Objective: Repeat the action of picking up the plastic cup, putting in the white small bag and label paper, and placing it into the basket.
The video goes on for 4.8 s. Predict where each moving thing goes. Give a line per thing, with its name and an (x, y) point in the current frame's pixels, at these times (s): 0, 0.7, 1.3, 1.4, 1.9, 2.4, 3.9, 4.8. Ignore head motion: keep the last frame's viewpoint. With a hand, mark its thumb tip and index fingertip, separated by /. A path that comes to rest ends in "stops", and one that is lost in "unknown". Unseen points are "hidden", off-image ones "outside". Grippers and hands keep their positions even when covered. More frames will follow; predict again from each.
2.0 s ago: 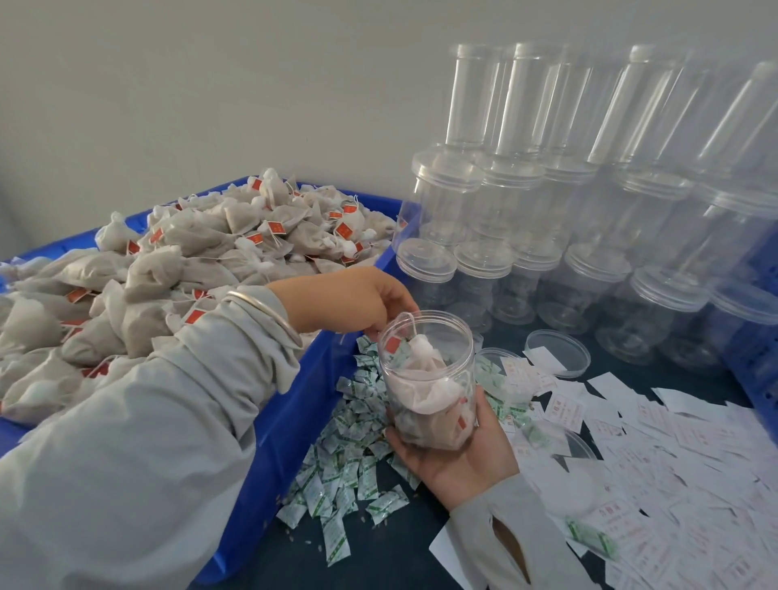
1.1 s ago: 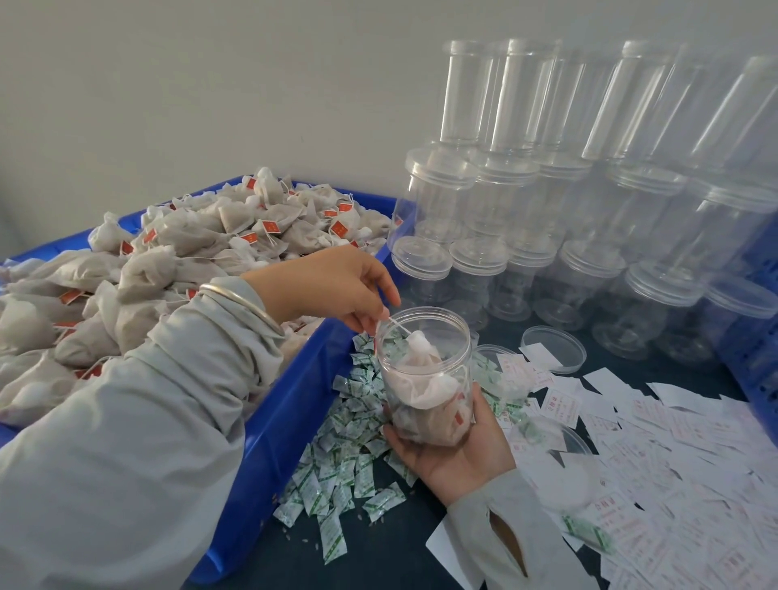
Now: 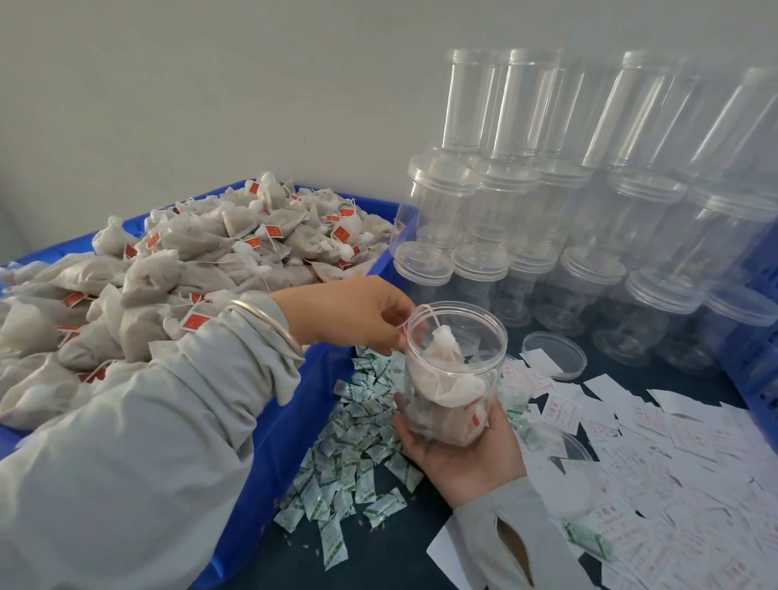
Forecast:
clear plastic jar: (452, 375) (459, 367) (481, 367) (476, 368) (472, 369) (459, 373) (475, 347) (474, 349)
white tea bag with red tag: (446, 360) (457, 354) (472, 353) (467, 354) (466, 356) (454, 357) (469, 322) (475, 318)
white paper label: hidden hidden hidden hidden hidden hidden (562, 412) (487, 334)
left hand: (406, 347)/(426, 340) (405, 284)/(431, 262) (373, 421)/(418, 398) (375, 419)/(417, 403) (398, 354)/(412, 367) (464, 295)/(474, 270) (516, 357)/(481, 283) (513, 384)/(492, 294)
right hand: (480, 376)/(430, 367) (491, 374)/(441, 363) (508, 377)/(456, 362) (505, 379)/(454, 365) (505, 378)/(459, 366) (497, 378)/(446, 367) (565, 414)/(568, 408) (508, 326)/(496, 320)

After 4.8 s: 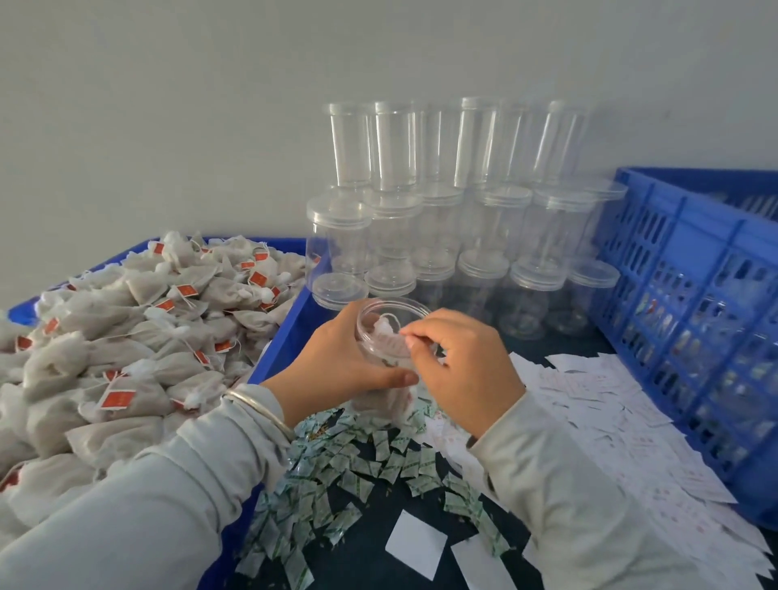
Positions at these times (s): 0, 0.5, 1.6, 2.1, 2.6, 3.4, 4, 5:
clear plastic jar: (389, 359) (610, 311) (742, 195) hidden hidden hidden hidden hidden
clear plastic jar: (554, 234) (554, 234) (554, 234) (554, 234) (554, 234) (578, 231) (427, 379) (486, 359)
clear round jar lid: (564, 198) (564, 198) (564, 198) (564, 198) (564, 198) (587, 199) (415, 355) (397, 360)
white tea bag with red tag: (384, 332) (609, 272) (730, 186) hidden hidden hidden hidden hidden
left hand: (423, 381)/(396, 309) (643, 331)/(611, 251) (734, 241)/(698, 234) unknown
right hand: (408, 334)/(399, 331) (612, 304)/(601, 275) (752, 188)/(747, 200) unknown

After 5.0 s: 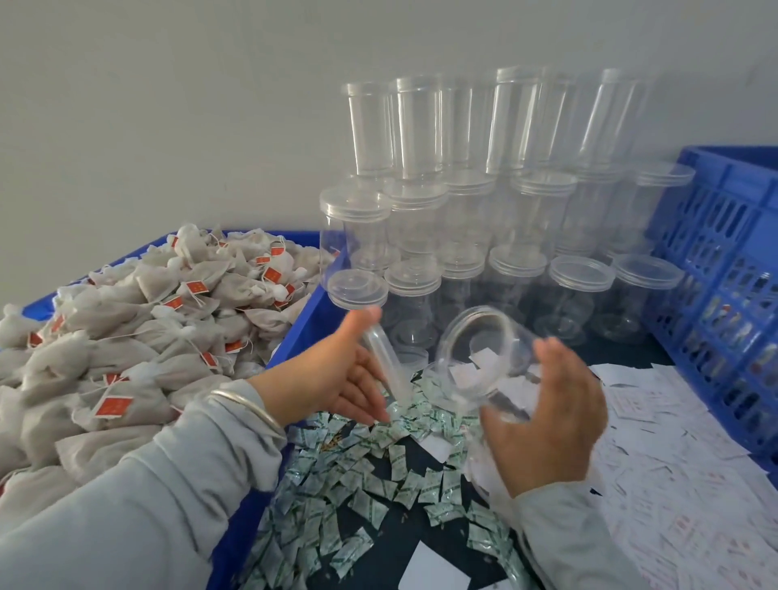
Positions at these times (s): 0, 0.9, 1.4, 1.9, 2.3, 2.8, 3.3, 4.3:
clear plastic jar: (496, 362) (501, 369) (501, 369) (475, 375) (406, 378) (388, 413) (396, 411) (400, 416)
clear round jar lid: (387, 362) hidden hidden (544, 362) stops
white tea bag with red tag: hidden hidden hidden hidden hidden hidden (272, 326) (390, 359)
left hand: (378, 310)/(388, 385) (363, 339)/(372, 338) (363, 338)/(373, 337) (307, 287)/(314, 281) (249, 313)/(260, 287) (270, 342)/(270, 317) (253, 322)/(258, 336) (373, 352)/(383, 348)
right hand: (476, 401)/(535, 342) (468, 409)/(540, 347) (466, 409)/(539, 346) (442, 420)/(509, 343) (369, 444)/(429, 343) (352, 484)/(407, 377) (359, 478)/(409, 380) (362, 480)/(408, 381)

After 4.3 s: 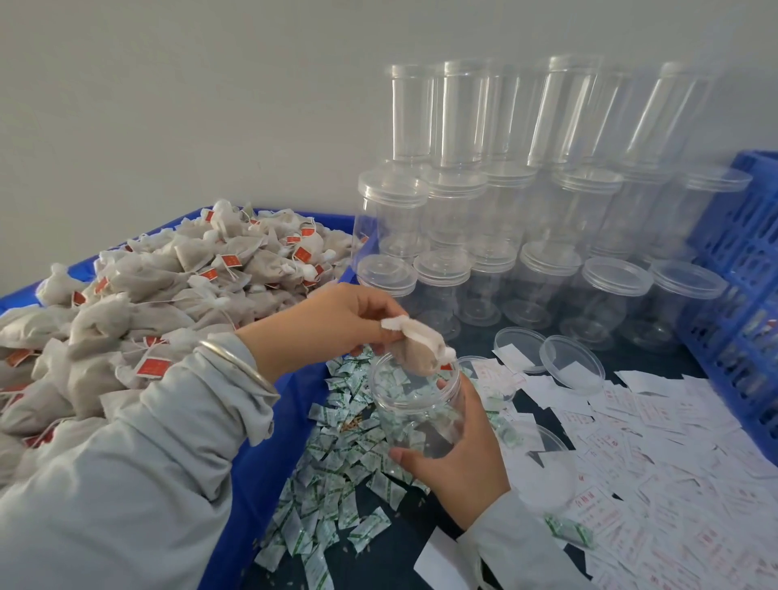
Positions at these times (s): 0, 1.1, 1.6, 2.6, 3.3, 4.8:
white tea bag with red tag: (419, 344) (413, 437) (410, 437) (410, 438) (407, 439) (399, 443)
white tea bag with red tag: hidden hidden hidden (321, 255) (402, 363) (426, 428)
left hand: (403, 335)/(414, 332) (290, 306)/(315, 303) (318, 318)/(332, 314) (308, 252)/(310, 237) (411, 328)/(423, 336) (212, 293)/(206, 298)
right hand: (382, 460)/(433, 368) (377, 470)/(432, 369) (375, 470)/(426, 373) (378, 472)/(427, 372) (370, 473)/(423, 370) (375, 473)/(420, 382)

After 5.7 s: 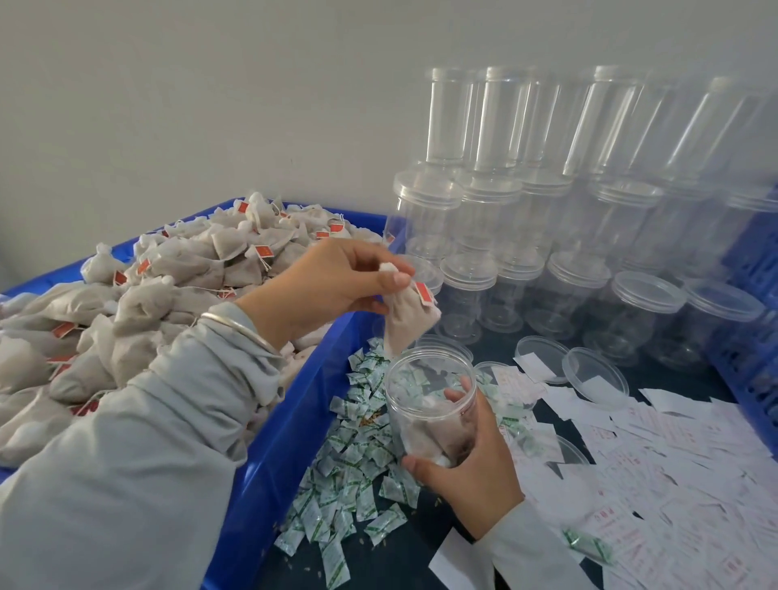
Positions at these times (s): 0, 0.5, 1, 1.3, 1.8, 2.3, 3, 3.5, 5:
white tea bag with red tag: (407, 314) (424, 388) (434, 426) stops
white tea bag with red tag: hidden hidden hidden hidden hidden (339, 273) (435, 376) (418, 384) (417, 383)
left hand: (406, 281)/(418, 278) (424, 357)/(447, 350) (409, 323)/(423, 315) (301, 261)/(315, 259) (291, 322)/(294, 300) (323, 255)/(323, 268) (421, 363)/(429, 367) (363, 282)/(369, 290) (355, 286)/(358, 287)

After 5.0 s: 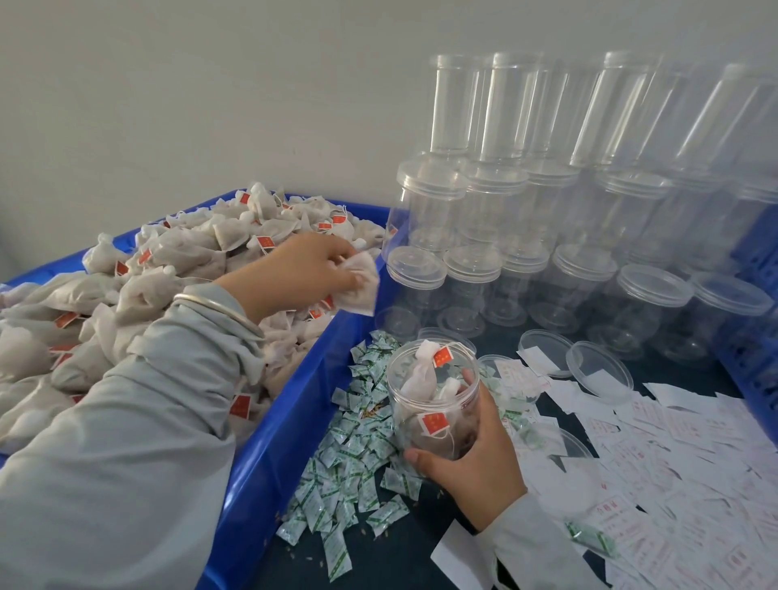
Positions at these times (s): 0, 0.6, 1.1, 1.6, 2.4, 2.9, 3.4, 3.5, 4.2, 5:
clear plastic jar: (435, 399) (435, 401) (435, 400) (438, 405) (470, 384) (464, 385) (477, 381) (483, 378) (452, 348) (471, 351)
white tea bag with red tag: (441, 414) (440, 423) (440, 429) hidden hidden hidden hidden hidden hidden hidden
white tea bag with red tag: (421, 375) hidden hidden hidden (468, 359) (461, 359) (475, 356) (478, 351) (446, 311) (466, 317)
white tea bag with red tag: (357, 282) (420, 362) (436, 392) (441, 426) (473, 406) (468, 408) (482, 408) (494, 406) (458, 360) (473, 368)
left hand: (358, 277)/(361, 278) (442, 346)/(449, 333) (456, 325)/(439, 353) (509, 386)/(429, 403) (379, 402)/(387, 411) (424, 310)/(431, 303) (497, 391)/(487, 302) (498, 414)/(487, 297) (489, 344)/(455, 290) (513, 360)/(472, 295)
right hand: (402, 467)/(442, 379) (401, 461)/(438, 369) (403, 462)/(435, 373) (404, 455)/(429, 383) (424, 435)/(479, 365) (418, 440)/(474, 367) (429, 427)/(483, 359) (434, 426)/(489, 363) (490, 368)/(522, 325) (568, 395)/(578, 384)

